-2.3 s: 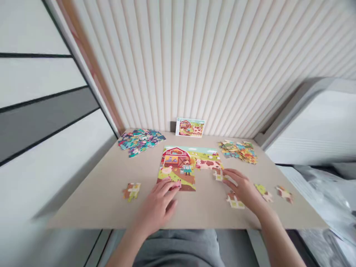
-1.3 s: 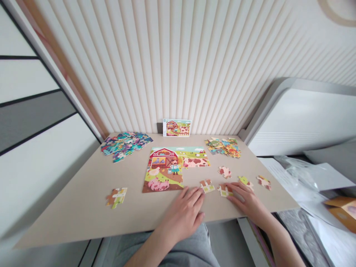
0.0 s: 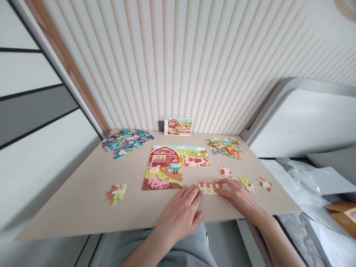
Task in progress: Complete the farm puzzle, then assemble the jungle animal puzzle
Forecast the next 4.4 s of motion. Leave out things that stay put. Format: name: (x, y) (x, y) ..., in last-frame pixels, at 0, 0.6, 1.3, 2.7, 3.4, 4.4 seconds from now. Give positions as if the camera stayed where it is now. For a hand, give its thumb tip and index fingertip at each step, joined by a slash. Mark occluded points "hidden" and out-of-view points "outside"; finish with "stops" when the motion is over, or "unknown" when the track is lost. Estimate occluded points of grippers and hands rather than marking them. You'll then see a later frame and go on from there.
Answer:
brown and green fence puzzle piece: (117, 194) (117, 194) (116, 195) (196, 190) (195, 186) (196, 184)
left hand: (203, 213)/(204, 193) (200, 217)/(204, 203) (119, 200)/(120, 185) (194, 195)/(196, 188) (190, 190)/(196, 185) (195, 190)/(204, 185)
right hand: (223, 192)/(214, 190) (216, 192)/(210, 186) (217, 192)/(212, 185) (217, 191)/(212, 185) (216, 190)/(208, 184) (217, 192)/(206, 186)

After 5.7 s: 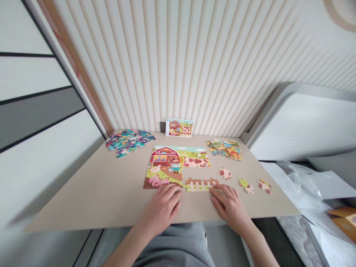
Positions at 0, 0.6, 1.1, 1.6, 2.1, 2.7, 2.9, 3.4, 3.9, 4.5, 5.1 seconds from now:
cow-spotted puzzle piece: (225, 174) (225, 174) (225, 174) (225, 174) (225, 174) (225, 174) (225, 174) (224, 171) (186, 172) (191, 172) (190, 171)
left hand: (179, 202)/(185, 195) (177, 202)/(183, 194) (179, 202)/(185, 191) (181, 203)/(186, 188) (181, 203)/(186, 188) (180, 203)/(187, 189) (177, 202)/(183, 188) (174, 201)/(180, 193) stops
right hand: (216, 198)/(210, 190) (195, 187)/(188, 180) (191, 187)/(185, 183) (192, 190)/(182, 185) (191, 192)/(185, 183) (191, 193)/(185, 185) (202, 181)/(197, 177) (226, 175)/(227, 169) (189, 178)/(186, 169) (194, 177)/(193, 169) (188, 173)/(189, 166)

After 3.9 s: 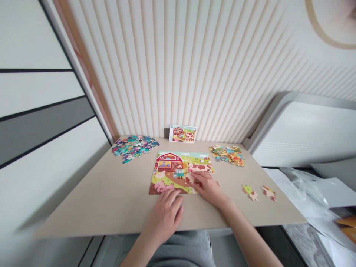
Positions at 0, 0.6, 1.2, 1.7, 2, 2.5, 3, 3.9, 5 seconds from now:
cow-spotted puzzle piece: (191, 177) (195, 177) (195, 177) (198, 172) (222, 170) stops
green and cream puzzle piece: (250, 192) (250, 192) (250, 192) (250, 192) (249, 191) (246, 189) (193, 177) (189, 179) (189, 179)
right hand: (194, 184)/(190, 174) (199, 183)/(197, 175) (192, 178)/(193, 171) (199, 176)/(196, 166) (228, 177)/(226, 167) (244, 191)/(245, 183) (196, 182)/(191, 169) (195, 181)/(188, 179) (192, 184)/(188, 180)

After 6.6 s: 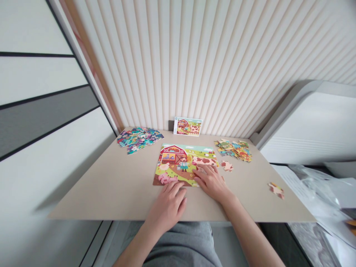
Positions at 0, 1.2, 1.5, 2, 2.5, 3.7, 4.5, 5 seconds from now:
cow-spotted puzzle piece: (227, 165) (226, 166) (225, 166) (225, 166) (206, 171) stops
right hand: (197, 178)/(193, 172) (226, 171)/(228, 164) (227, 170)/(229, 162) (224, 169)/(228, 161) (209, 175)/(206, 169) (207, 174)/(204, 170) (208, 174)/(205, 170) (256, 178)/(257, 171)

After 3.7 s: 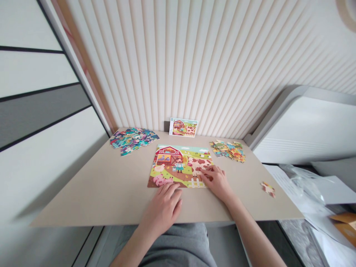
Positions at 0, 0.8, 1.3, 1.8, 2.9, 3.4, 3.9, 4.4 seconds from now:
brown and cream puzzle piece: (268, 189) (268, 189) (263, 186) (259, 184) (214, 173) (211, 173) (212, 173) hidden
left hand: (179, 200)/(183, 195) (179, 200)/(184, 195) (178, 201)/(183, 193) (179, 200)/(183, 193) (179, 200)/(184, 194) (179, 200)/(184, 194) (162, 168)/(165, 160) (173, 160)/(175, 150)
right hand: (202, 175)/(200, 171) (203, 175)/(200, 171) (249, 178)/(250, 171) (251, 183)/(255, 178) (213, 174)/(211, 168) (209, 177)/(207, 169) (212, 172)/(212, 162) (198, 165)/(200, 154)

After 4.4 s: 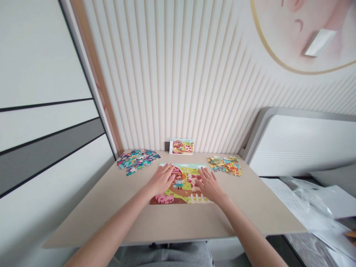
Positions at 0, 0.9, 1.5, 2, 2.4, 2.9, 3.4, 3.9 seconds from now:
white fence puzzle piece: (201, 198) (204, 199) (203, 205) (206, 209) hidden hidden hidden hidden
white fence corner puzzle piece: (210, 199) (215, 199) (214, 203) (218, 209) hidden hidden hidden hidden
brown and green fence puzzle piece: (190, 198) (190, 200) (190, 207) hidden hidden hidden hidden hidden
farm jigsaw puzzle: (183, 182) (183, 182) (183, 186) (184, 187) (187, 189) (198, 196) (204, 198) (204, 198)
pile of yellow-green jungle puzzle pieces: (225, 165) (225, 165) (225, 165) (224, 163) (223, 166) (219, 165) (213, 166) (210, 166)
left hand: (173, 176)/(175, 167) (157, 172)/(158, 164) (165, 179)/(166, 170) (164, 181)/(166, 171) (166, 185)/(169, 174) (175, 193)/(180, 179) (182, 197)/(185, 182) (200, 176)/(198, 160)
right hand: (196, 180)/(198, 170) (201, 174)/(202, 167) (197, 175)/(201, 168) (217, 163)/(222, 158) (220, 161)/(224, 159) (212, 163)/(214, 158) (201, 164)/(202, 159) (220, 158)/(221, 159)

